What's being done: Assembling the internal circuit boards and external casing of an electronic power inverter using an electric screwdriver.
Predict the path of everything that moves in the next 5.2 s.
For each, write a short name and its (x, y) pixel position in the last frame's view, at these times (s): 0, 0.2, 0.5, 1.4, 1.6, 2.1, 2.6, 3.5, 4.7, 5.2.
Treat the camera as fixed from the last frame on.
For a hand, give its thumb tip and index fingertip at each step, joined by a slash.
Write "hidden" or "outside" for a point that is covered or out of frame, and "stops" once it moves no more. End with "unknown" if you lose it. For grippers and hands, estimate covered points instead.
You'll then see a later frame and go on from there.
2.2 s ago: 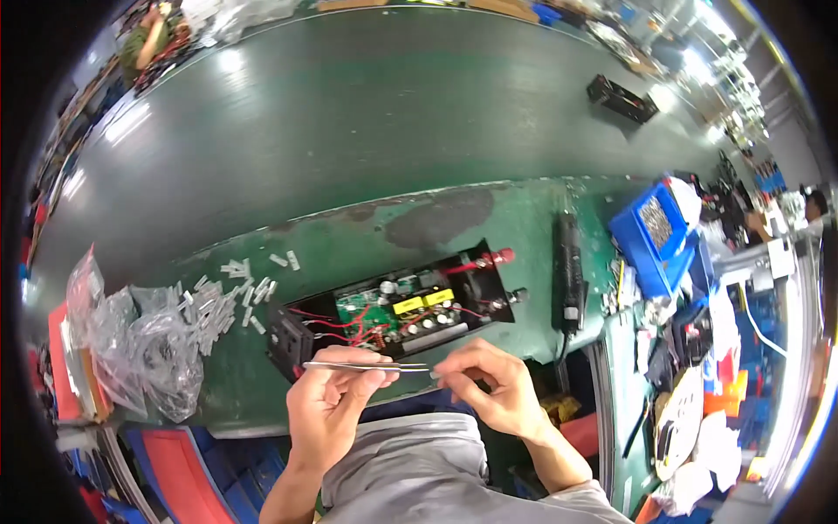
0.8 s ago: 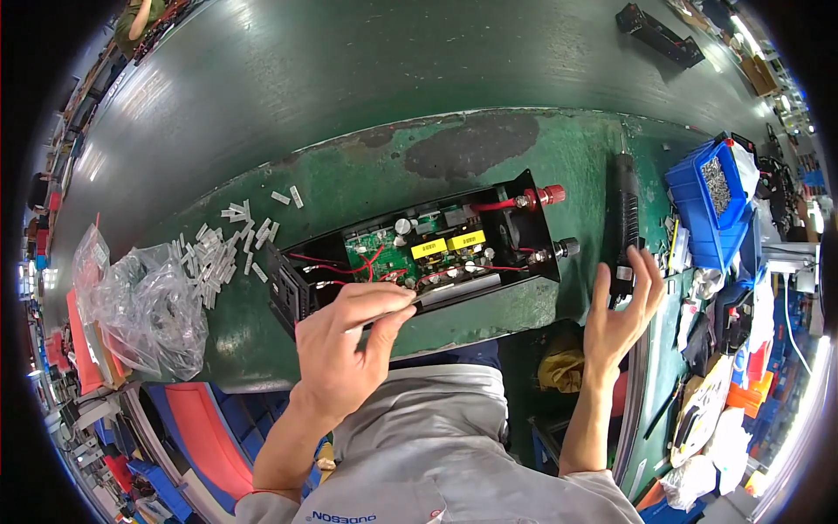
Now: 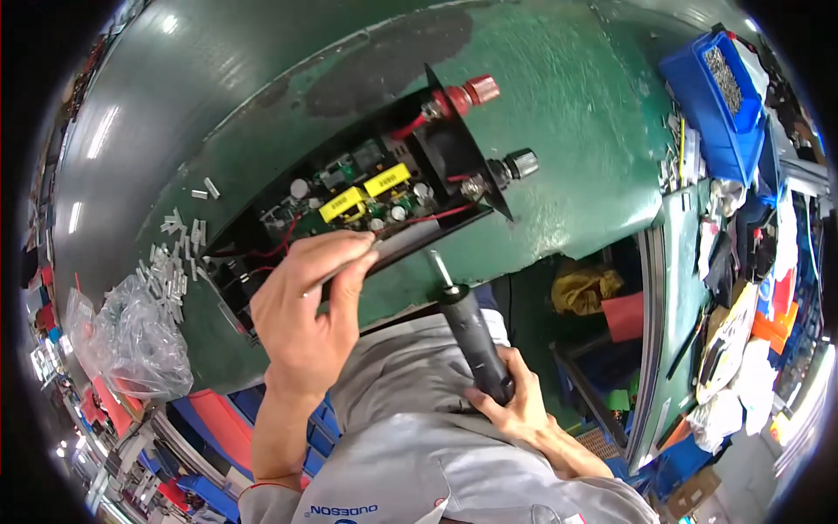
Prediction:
metal tweezers: (343, 266) (350, 263) (338, 258) (343, 289) (353, 292) (354, 298) (348, 301) (335, 319) (346, 318) (358, 274)
black electric screwdriver: (474, 341) (469, 341) (463, 329) (480, 341) (488, 349) (490, 350) (487, 354) (490, 362) (492, 362) (547, 336)
left hand: (359, 254)/(353, 245) (362, 253)/(356, 244) (354, 249)/(349, 239) (375, 272)/(354, 241) (374, 273)/(360, 246) (376, 282)/(363, 247) (376, 282)/(360, 250) (373, 293)/(353, 256) (377, 293)/(359, 250) (381, 270)/(357, 249)
right hand: (470, 393)/(483, 361) (498, 375)/(479, 350) (506, 366)/(477, 345) (532, 354)/(484, 372) (541, 358)/(484, 379) (542, 362)/(487, 382) (541, 368)/(481, 376) (505, 394)/(479, 383) (521, 366)/(459, 396) (577, 351)/(537, 336)

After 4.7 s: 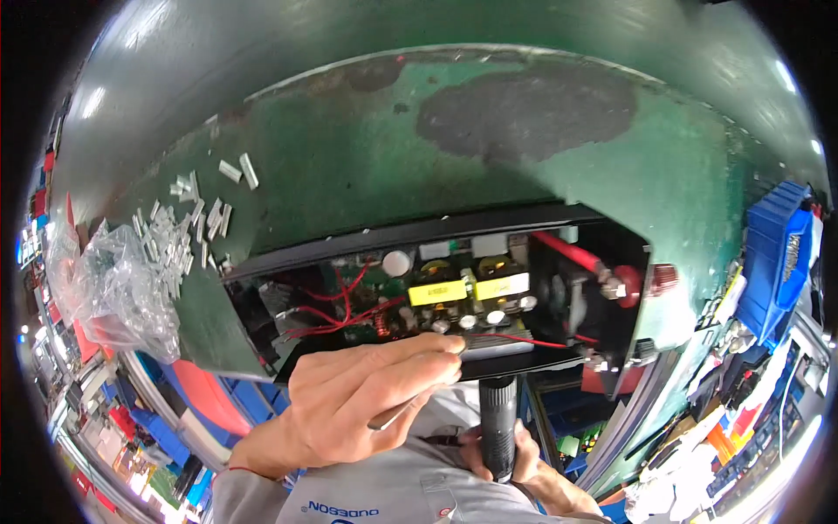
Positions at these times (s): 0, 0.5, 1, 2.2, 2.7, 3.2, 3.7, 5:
metal tweezers: (409, 403) (427, 356) hidden (249, 302) (170, 296) hidden hidden (214, 235)
black electric screwdriver: (498, 424) (549, 408) (652, 256) stops
open black power inverter: hidden hidden hidden (709, 126) (717, 171) (715, 180) stops
left hand: (437, 373)/(446, 350) (447, 352)/(439, 340) (188, 354)/(195, 334) (249, 294)/(240, 293) (168, 295)/(154, 283) (162, 281)/(154, 270) (169, 257)/(157, 240) (215, 245)/(207, 229)
right hand: (519, 429)/(452, 435) (566, 427)/(533, 396) (694, 187)/(701, 167) (717, 218)/(738, 211) (676, 311)/(681, 300) (604, 337)/(606, 338) (560, 362)/(568, 363) (569, 359)/(566, 359)

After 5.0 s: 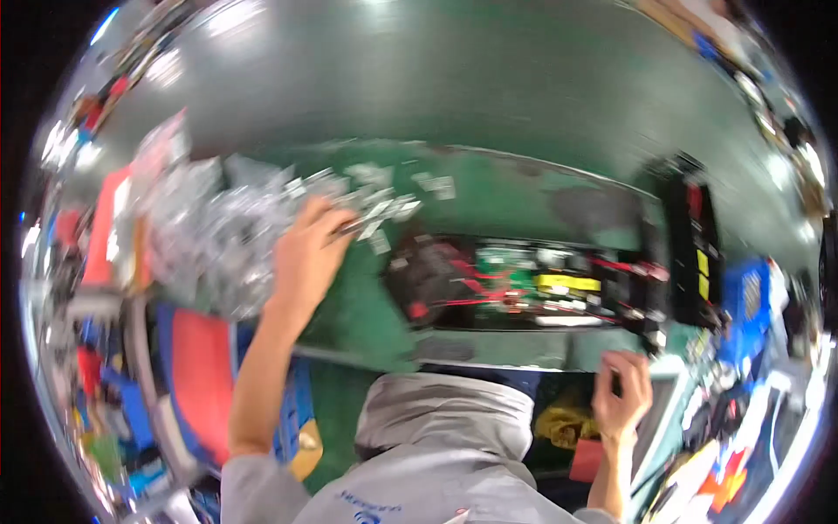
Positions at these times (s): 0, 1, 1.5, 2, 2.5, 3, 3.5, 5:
metal tweezers: (351, 227) (441, 337) (497, 317) (506, 311) (502, 311) (500, 335) (494, 325) (495, 345)
black electric screwdriver: (651, 282) (651, 282) (651, 282) (651, 282) (651, 282) (651, 282) (585, 402) (534, 415)
small metal clamp strip: hidden (527, 342) (539, 342) (551, 342) (554, 336) (546, 314) hidden hidden
left hand: (346, 236)/(347, 219) (427, 306)/(454, 318) (504, 321)/(502, 304) (517, 328)/(510, 302) (518, 327)/(513, 307) (515, 330)/(523, 317) (511, 319)/(521, 310) (508, 334)/(521, 318)
right hand: (604, 365)/(604, 358) (521, 354)/(528, 325) (546, 351)/(546, 334) (558, 351)/(556, 334) (566, 351)/(571, 333) (638, 335)/(669, 318) (535, 441)/(547, 424) (560, 435)/(488, 446)

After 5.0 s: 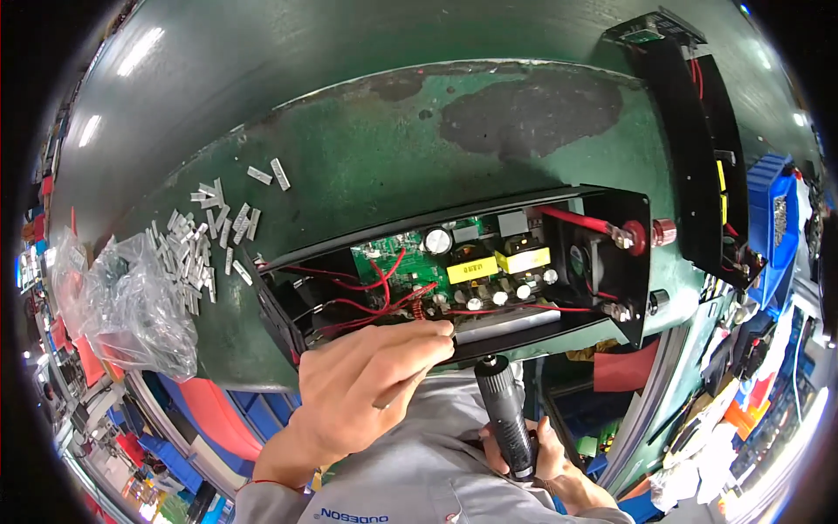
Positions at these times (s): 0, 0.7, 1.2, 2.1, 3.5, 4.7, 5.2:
metal tweezers: (406, 383) (442, 382) (466, 380) (483, 371) hidden hidden (539, 466)
black electric screwdriver: (504, 417) (497, 415) (495, 418) (490, 421) hidden (652, 241) (652, 241)
open black power inverter: (458, 278) (458, 278) (458, 278) (458, 278) (458, 278) (496, 325) (596, 443)
left hand: (433, 350)/(435, 342) (389, 402)/(395, 375) (434, 386)/(455, 325) (434, 383)/(450, 324) (361, 242)/(346, 226) (461, 376)/(429, 373) (558, 509)/(603, 422)
right hand: (546, 423)/(471, 430) (490, 455)/(475, 425) (484, 456)/(478, 425) (518, 430)/(467, 432) (646, 326)/(673, 294) (659, 325)/(669, 313) (482, 452)/(498, 443)

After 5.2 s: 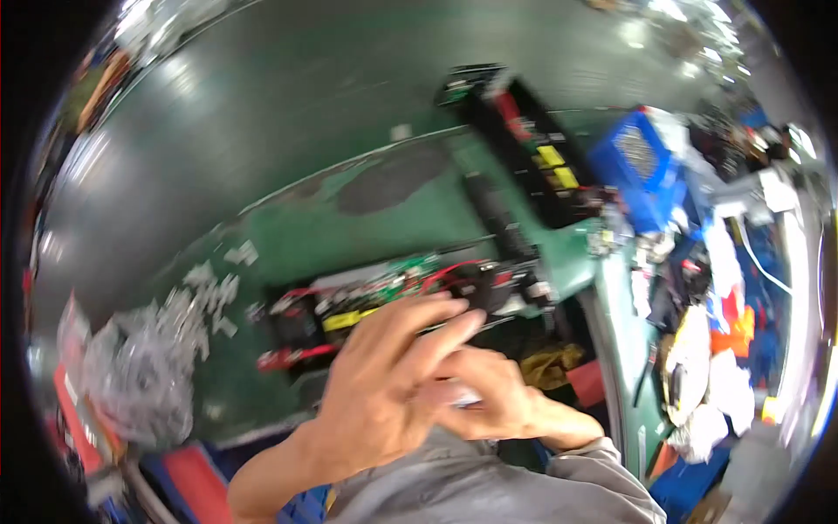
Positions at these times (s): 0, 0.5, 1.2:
metal tweezers: (463, 397) (503, 343) (497, 344)
small gray square pad: (401, 132) (401, 132) (348, 156)
left hand: (466, 393)/(467, 318) (431, 278)/(435, 262) (337, 156)/(331, 149)
right hand: (415, 401)/(412, 374) (482, 354)/(484, 343) (473, 364)/(484, 361)

